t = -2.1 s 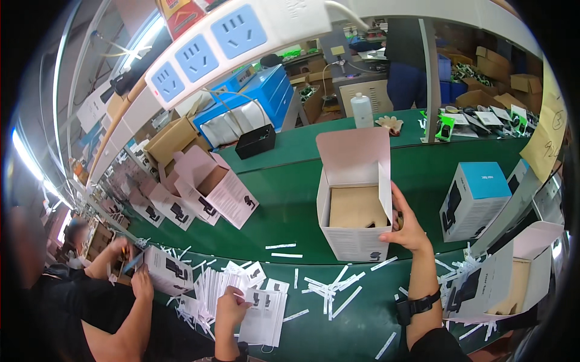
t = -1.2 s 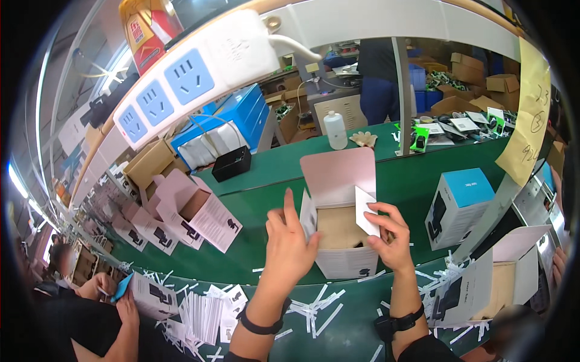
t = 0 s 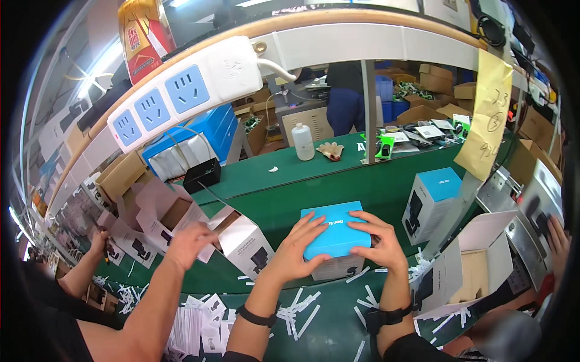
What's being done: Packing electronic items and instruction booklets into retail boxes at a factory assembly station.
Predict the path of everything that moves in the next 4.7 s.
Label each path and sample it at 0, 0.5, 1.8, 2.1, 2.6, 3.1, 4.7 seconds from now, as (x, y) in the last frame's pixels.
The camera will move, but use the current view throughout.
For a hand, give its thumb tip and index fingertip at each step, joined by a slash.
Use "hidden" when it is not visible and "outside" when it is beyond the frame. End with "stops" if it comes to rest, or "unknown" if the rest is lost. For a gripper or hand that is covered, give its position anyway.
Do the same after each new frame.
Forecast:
white retail box with blue lid: (333, 240) (337, 239) (356, 237) (410, 221) stops
white retail box with blue lid: (243, 243) (243, 243) (243, 243) (243, 243) (265, 248) (266, 255) (296, 244)
white instruction booklet: hidden hidden (226, 346) (226, 346) hidden hidden (246, 221)
left hand: (328, 259)/(326, 226) (325, 247)/(329, 227) (316, 277)/(334, 254) unknown
right hand: (349, 257)/(348, 226) (354, 233)/(358, 224) (382, 231)/(385, 222) (312, 260)/(322, 233) (286, 258)/(309, 210) (290, 253)/(309, 207) (306, 256)/(320, 208)

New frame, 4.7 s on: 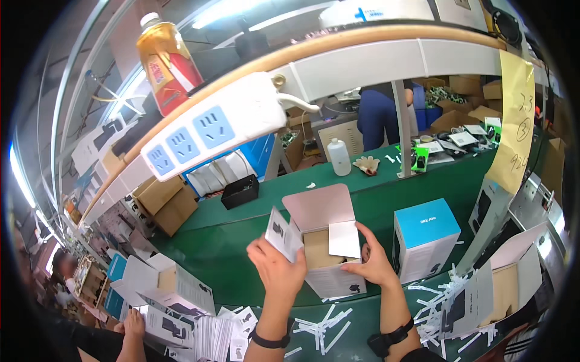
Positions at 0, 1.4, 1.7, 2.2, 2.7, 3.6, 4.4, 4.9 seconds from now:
white retail box with blue lid: (332, 258) (357, 249) (361, 249) (368, 251) (372, 249) (378, 246) (388, 242) (422, 231)
white retail box with blue lid: (487, 294) (487, 294) (487, 294) (487, 294) (487, 294) (487, 294) (487, 294) (469, 275)
left hand: (294, 248)/(271, 233) (347, 268)/(345, 240) (352, 263)/(352, 238) (355, 262)/(360, 242) (369, 272)/(361, 250) (370, 259)/(367, 247) (360, 271)/(371, 249) (274, 360)/(244, 347)
right hand: (341, 270)/(358, 222) (370, 263)/(373, 240) (375, 253)/(381, 233) (389, 249)/(390, 236) (385, 267)/(394, 248) (393, 253)/(397, 244) (501, 325)/(510, 318) (488, 304)/(501, 271)

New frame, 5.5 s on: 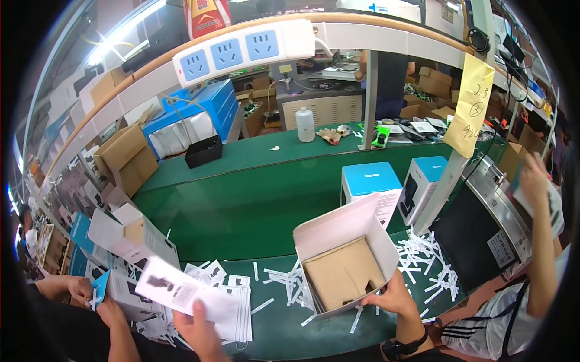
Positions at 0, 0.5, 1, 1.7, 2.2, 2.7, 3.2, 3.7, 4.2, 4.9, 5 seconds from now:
white retail box with blue lid: (344, 270) (329, 278) (342, 277) (325, 282) (330, 281) (333, 283) stops
white instruction booklet: (174, 286) (262, 279) (188, 255) (211, 326) stops
small yellowish cutter: hidden hidden hidden hidden (392, 264) (394, 264) (392, 265) (390, 277) (320, 274) stops
left hand: (200, 303)/(191, 292) (285, 287)/(245, 272) (222, 275)/(199, 262) (323, 309)/(329, 286) (350, 314)/(350, 287) (348, 312)/(350, 287) (351, 317)/(352, 289) (354, 313)/(353, 289) (356, 310)/(352, 302) (359, 308)/(358, 300) (359, 309)/(358, 301)
right hand: (358, 305)/(372, 256) (345, 313)/(365, 270) (351, 311)/(375, 263) (354, 301)/(352, 286) (391, 272)/(394, 253) (389, 262)/(387, 255) (382, 265)/(386, 261) (372, 282)/(382, 278) (319, 280)/(329, 274) (316, 282)/(329, 274) (315, 286)/(329, 276)

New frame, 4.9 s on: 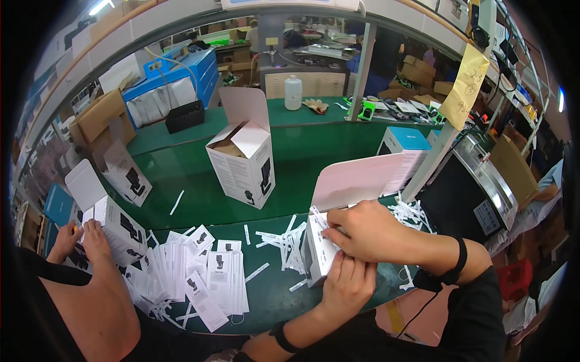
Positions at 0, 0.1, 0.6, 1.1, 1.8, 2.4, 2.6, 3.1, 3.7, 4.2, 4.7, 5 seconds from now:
white retail box with blue lid: (337, 244) (337, 244) (343, 240) (340, 231) (337, 239) (334, 242) (334, 243) (339, 241) (340, 237) (340, 238) (334, 245) (334, 252)
small yellowish cutter: (330, 230) (331, 230) (321, 250) (419, 145) (367, 259) (382, 258) (388, 258) (401, 258) hidden hidden hidden hidden
white label strip: hidden hidden hidden hidden (330, 258) (337, 263) (335, 265) (347, 291) (284, 299) stops
left hand: (368, 263)/(367, 254) (368, 264)/(367, 255) (364, 269)/(368, 257) (355, 266)/(358, 244) (337, 266)/(341, 254) (339, 267)/(333, 250) (339, 268)/(331, 252) (346, 268)/(335, 253) (312, 258)/(282, 234) (304, 265)/(323, 247) (319, 275)/(309, 258) (321, 275)/(314, 267)
right hand: (328, 235)/(338, 227) (327, 239)/(338, 230) (306, 265)/(320, 252) (389, 143)/(401, 123) (367, 275)/(363, 254) (355, 250)/(358, 240) (357, 255)/(359, 242) (387, 285)/(384, 264) (371, 260)/(371, 231) (370, 273)/(369, 249) (361, 283)/(360, 261) (353, 280)/(357, 267)

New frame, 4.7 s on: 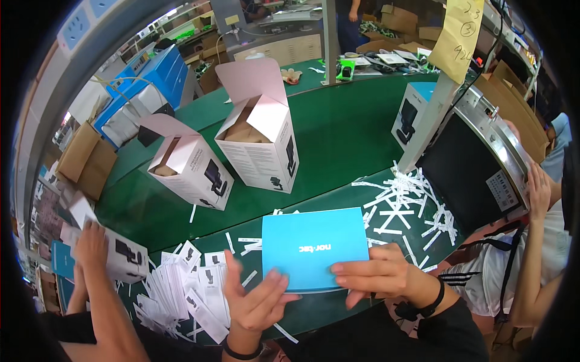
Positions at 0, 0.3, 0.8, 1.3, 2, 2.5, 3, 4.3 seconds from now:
white retail box with blue lid: (314, 251) (318, 259) (324, 245) (362, 125) (366, 120) stops
white retail box with blue lid: (258, 145) (258, 145) (258, 145) (258, 145) (269, 137) (287, 132) (297, 125) (319, 134)
white instruction booklet: (206, 316) (206, 316) (206, 316) (206, 316) (193, 296) (194, 289) (195, 275) (306, 61)
left hand: (298, 292)/(282, 275) (298, 293)/(289, 286) (309, 284)/(302, 289) (245, 267)/(237, 259) (240, 299)/(200, 292) (226, 298)/(201, 289) (205, 288)/(181, 274) (278, 107)/(270, 90)
right hand: (346, 298)/(339, 277) (337, 294)/(337, 284) (351, 284)/(363, 196) (380, 124)/(394, 90) (291, 121)/(322, 77) (305, 124)/(320, 88) (302, 143)/(324, 79) (310, 154)/(327, 98)

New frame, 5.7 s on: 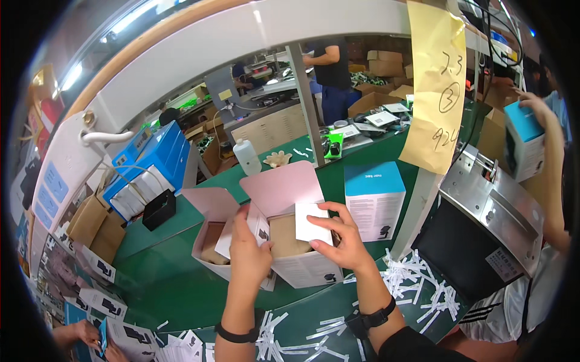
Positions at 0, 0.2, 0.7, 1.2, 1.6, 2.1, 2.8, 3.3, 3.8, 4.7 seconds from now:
white retail box with blue lid: (301, 244) (309, 242) (307, 240) (309, 239) (315, 239) (313, 247) (318, 253) (320, 245) (319, 243) (316, 248)
white instruction booklet: (257, 226) (286, 272) (286, 272) (286, 272) (286, 272) hidden hidden hidden hidden hidden
left hand: (261, 234)/(243, 203) (271, 234)/(253, 203) (268, 218)/(249, 191) (274, 225)/(268, 215) (285, 226)/(273, 207) (304, 241)/(286, 215) (308, 249)/(295, 224) (299, 241)/(300, 224) (314, 251)/(310, 233) outside
right hand: (311, 245)/(310, 220) (319, 239)/(320, 215) (317, 241)/(317, 217) (319, 240)/(318, 217) (328, 236)/(328, 215) (335, 226)/(331, 211) (335, 244)/(333, 225) (340, 232)/(340, 221) (339, 250)/(341, 235) (335, 302)/(328, 302)

